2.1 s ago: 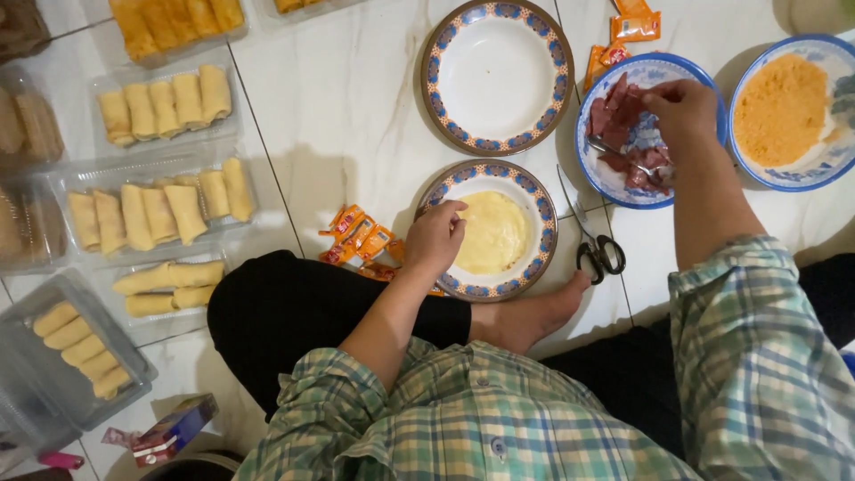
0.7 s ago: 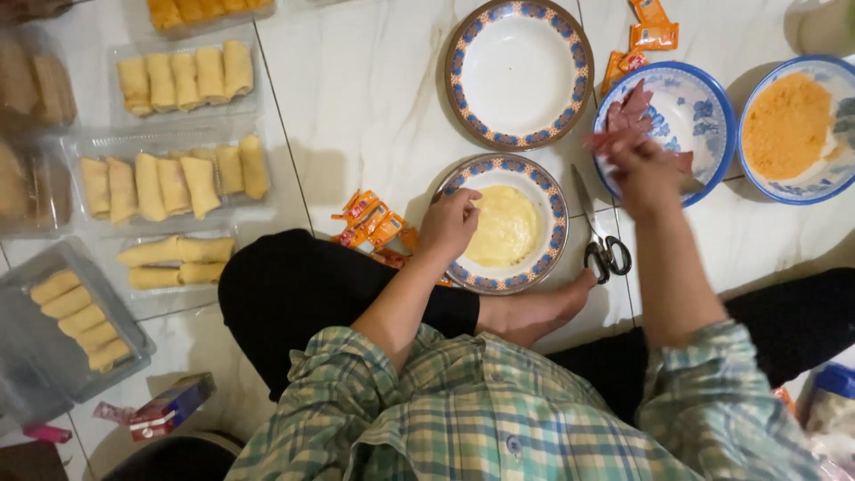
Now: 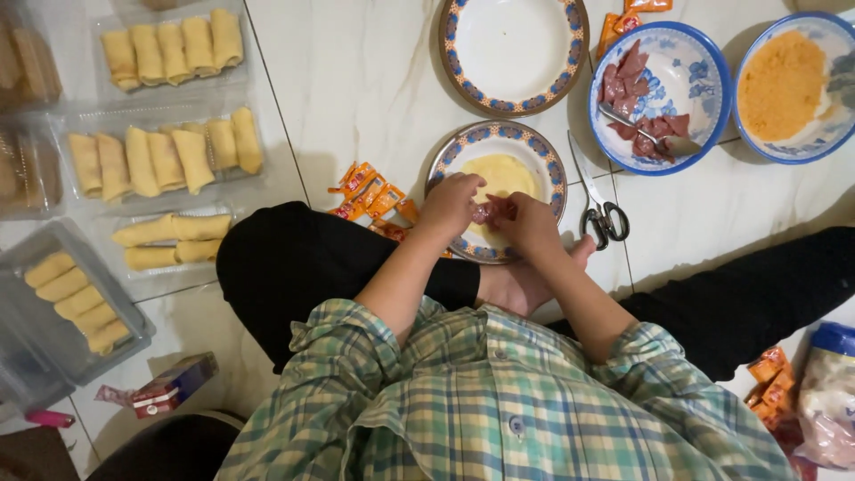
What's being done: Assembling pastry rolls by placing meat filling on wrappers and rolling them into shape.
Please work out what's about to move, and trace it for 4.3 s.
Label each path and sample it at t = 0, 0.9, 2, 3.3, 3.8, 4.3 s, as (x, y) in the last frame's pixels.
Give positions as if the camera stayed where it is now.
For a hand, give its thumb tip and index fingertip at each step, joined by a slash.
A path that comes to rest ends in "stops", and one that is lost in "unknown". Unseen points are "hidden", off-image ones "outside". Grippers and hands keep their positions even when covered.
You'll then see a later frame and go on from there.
pinkish-red meat slices: (492, 211) (494, 215) (490, 183) stops
left hand: (474, 204)/(483, 185) (477, 205)/(486, 185) (472, 194)/(476, 180) (400, 169)/(397, 154) (358, 173)/(359, 160) (267, 186)/(275, 161)
right hand: (494, 224)/(502, 211) (506, 191)/(511, 195) (523, 204)/(528, 198) (690, 204)/(694, 196) (774, 195)/(776, 198) (658, 84)/(650, 78)

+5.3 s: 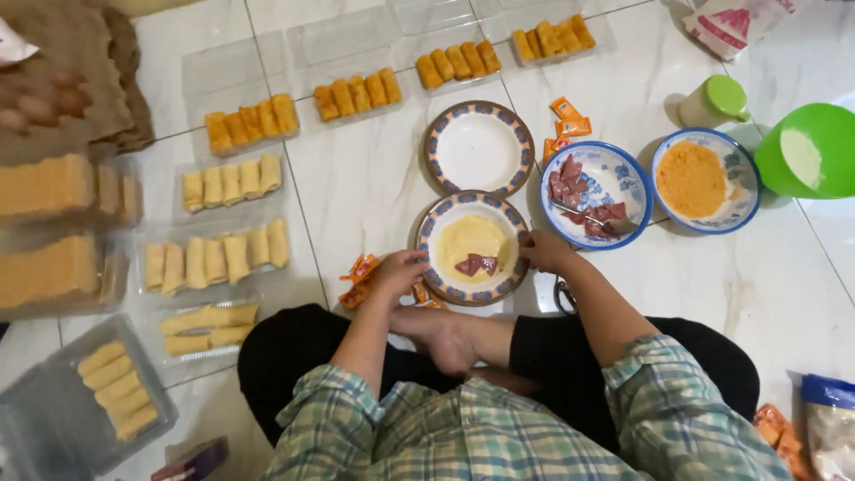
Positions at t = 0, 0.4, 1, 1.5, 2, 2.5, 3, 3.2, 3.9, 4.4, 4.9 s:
orange sauce sachet: (560, 144) (560, 144) hidden hidden (533, 198) (470, 265) (458, 270) (434, 256) (426, 262) (427, 247) (441, 262)
black-handled scissors: (562, 289) (562, 289) (562, 289) (562, 289) (562, 289) (562, 289) (562, 289) (566, 285) (558, 262) (530, 265) (484, 280)
left hand: (430, 264)/(426, 252) (430, 259)/(427, 251) (412, 234)/(411, 230) (378, 232)/(375, 227) (423, 273)/(400, 254) (472, 271)/(468, 260) (453, 265)/(452, 263) (426, 248)/(426, 248) (429, 253)/(430, 244) (430, 239)/(431, 235) (448, 257)/(449, 256)
right hand: (519, 251)/(523, 250) (532, 228)/(540, 232) (555, 134)/(562, 130) (559, 126)/(567, 128) (544, 191)/(552, 192) (467, 271)/(475, 263) (576, 265)/(581, 267) (573, 294)/(581, 285) (548, 262)/(567, 267) (525, 287)/(526, 280) (491, 322)/(499, 301)

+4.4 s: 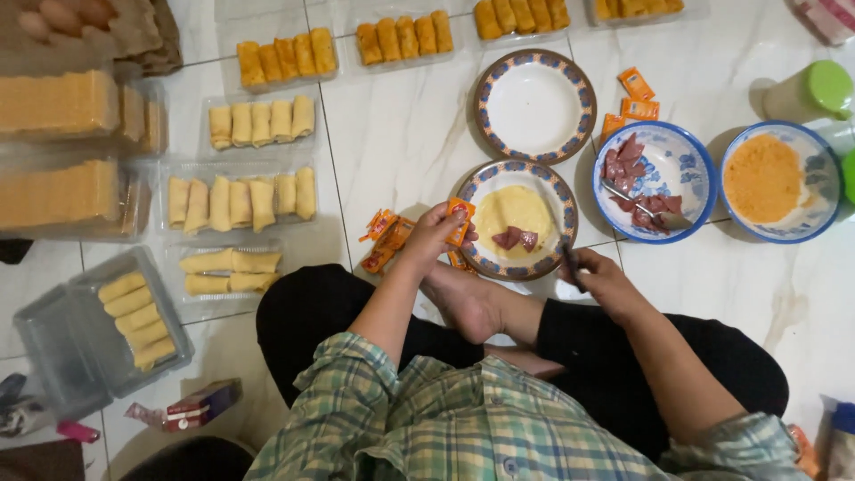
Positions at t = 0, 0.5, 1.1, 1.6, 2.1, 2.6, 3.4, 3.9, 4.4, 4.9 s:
orange sauce sachet: (458, 220) (471, 238) (477, 241) (459, 234) (424, 234) (379, 194) (443, 220) (498, 221) (522, 228) (510, 238)
black-handled scissors: (569, 255) (517, 264) (515, 267) (501, 261) (468, 249) (450, 228) (617, 253) (601, 235) stops
left hand: (463, 212)/(464, 208) (480, 234)/(481, 233) (488, 242)/(486, 243) (472, 235)/(469, 237) (438, 238)/(435, 239) (389, 196)/(388, 190) (454, 224)/(453, 213) (515, 222)/(516, 212) (476, 220)/(472, 199) (460, 224)/(462, 212)
right hand: (558, 277)/(559, 269) (518, 309)/(527, 287) (509, 305)/(517, 289) (508, 292)/(509, 283) (481, 273)/(485, 273) (453, 252)/(473, 241) (608, 269)/(633, 272) (508, 247)/(510, 222) (523, 235)/(523, 237) (509, 241)/(512, 236)

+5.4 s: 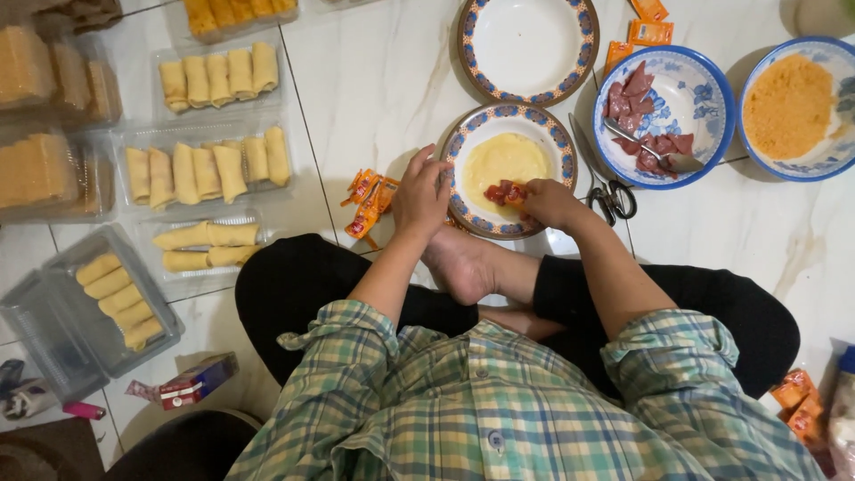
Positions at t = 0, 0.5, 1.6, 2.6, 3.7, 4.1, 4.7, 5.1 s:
orange sauce sachet: (514, 192) (516, 192) (531, 192) (555, 164) (495, 184) (434, 166) (367, 183) (370, 187)
left hand: (449, 180)/(449, 169) (449, 181)/(452, 171) (452, 183)/(455, 172) (461, 201)/(456, 172) (486, 200)/(483, 186) (450, 170)/(444, 160) (362, 198)/(347, 182) (368, 186)/(344, 176)
right hand: (521, 212)/(518, 199) (518, 197)/(522, 195) (534, 191)/(541, 193) (553, 165)/(551, 162) (500, 189)/(506, 187) (501, 186)/(501, 177) (534, 198)/(529, 190) (506, 210)/(507, 204)

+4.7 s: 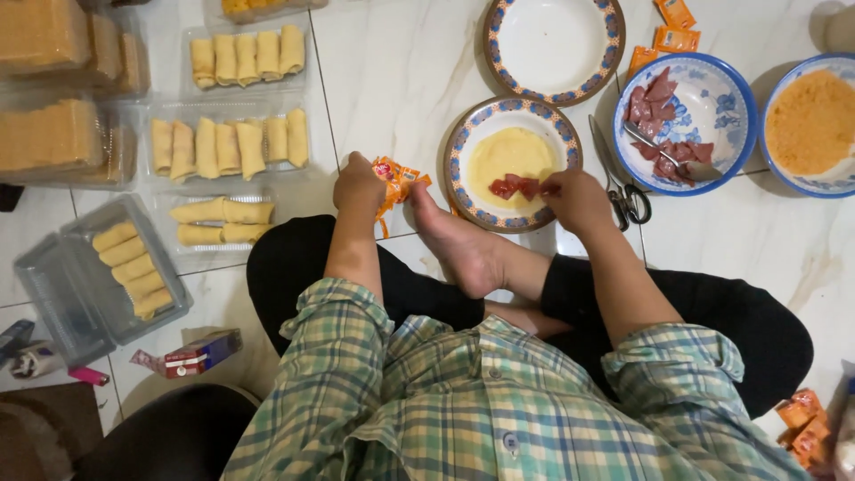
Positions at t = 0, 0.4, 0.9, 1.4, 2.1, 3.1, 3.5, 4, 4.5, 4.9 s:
left hand: (377, 187)/(363, 170) (385, 175)/(361, 163) (501, 197)/(501, 178) (510, 192)/(515, 183) (503, 206)/(511, 173) (496, 165)/(495, 172) (502, 188)/(509, 175) (508, 178)/(507, 160) (492, 179)/(493, 169) (505, 171)/(494, 169)
right hand: (548, 198)/(543, 190) (519, 208)/(521, 203) (523, 182)/(531, 179) (516, 173)/(526, 172) (537, 189)/(530, 179) (535, 173)/(534, 178) (523, 178)/(521, 177) (524, 184)/(526, 170) (533, 183)/(540, 164) (539, 176)/(546, 177)

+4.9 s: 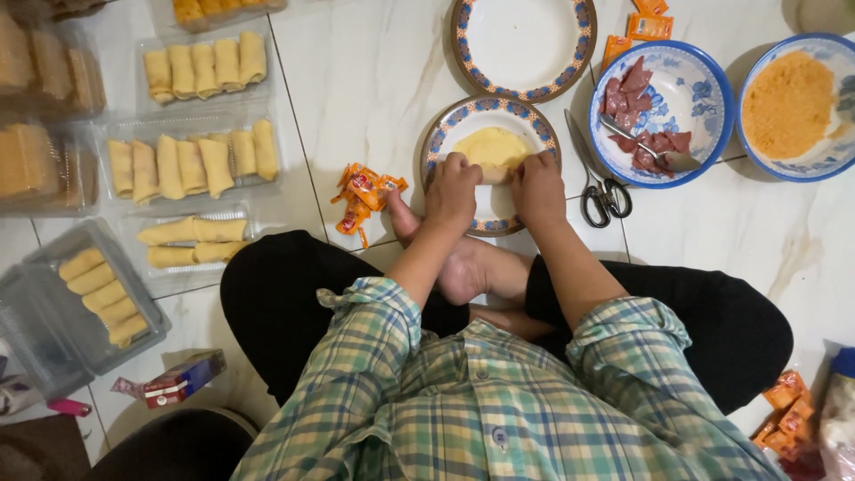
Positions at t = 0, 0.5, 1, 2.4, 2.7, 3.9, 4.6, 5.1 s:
left hand: (481, 173)/(470, 171) (497, 185)/(501, 177) (474, 176)/(476, 174) (482, 181)/(485, 177) (484, 168)/(488, 167) (478, 182)/(475, 182) (479, 175)/(479, 172) (480, 157)/(477, 156)
right hand: (517, 173)/(524, 174) (528, 171)/(533, 164) (512, 182)/(500, 162) (510, 194)/(504, 176) (508, 173)/(504, 165) (499, 194)/(500, 183) (503, 179)/(501, 173) (504, 161)/(506, 161)

